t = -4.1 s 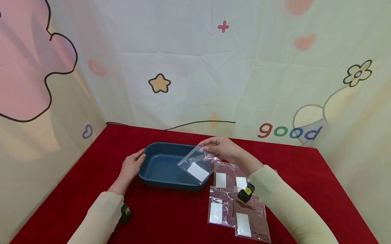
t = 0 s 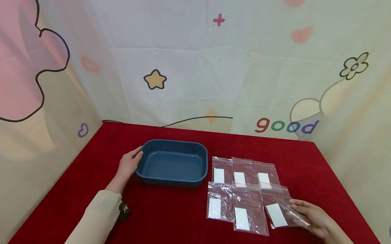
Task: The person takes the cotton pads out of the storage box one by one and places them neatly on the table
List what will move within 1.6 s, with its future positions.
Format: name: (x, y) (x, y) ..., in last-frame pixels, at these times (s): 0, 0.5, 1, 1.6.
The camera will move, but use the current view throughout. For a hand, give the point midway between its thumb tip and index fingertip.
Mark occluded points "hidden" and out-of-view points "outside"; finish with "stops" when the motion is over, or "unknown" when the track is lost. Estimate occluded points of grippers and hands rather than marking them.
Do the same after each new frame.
right hand: (286, 198) (285, 201) (285, 207) (288, 203)

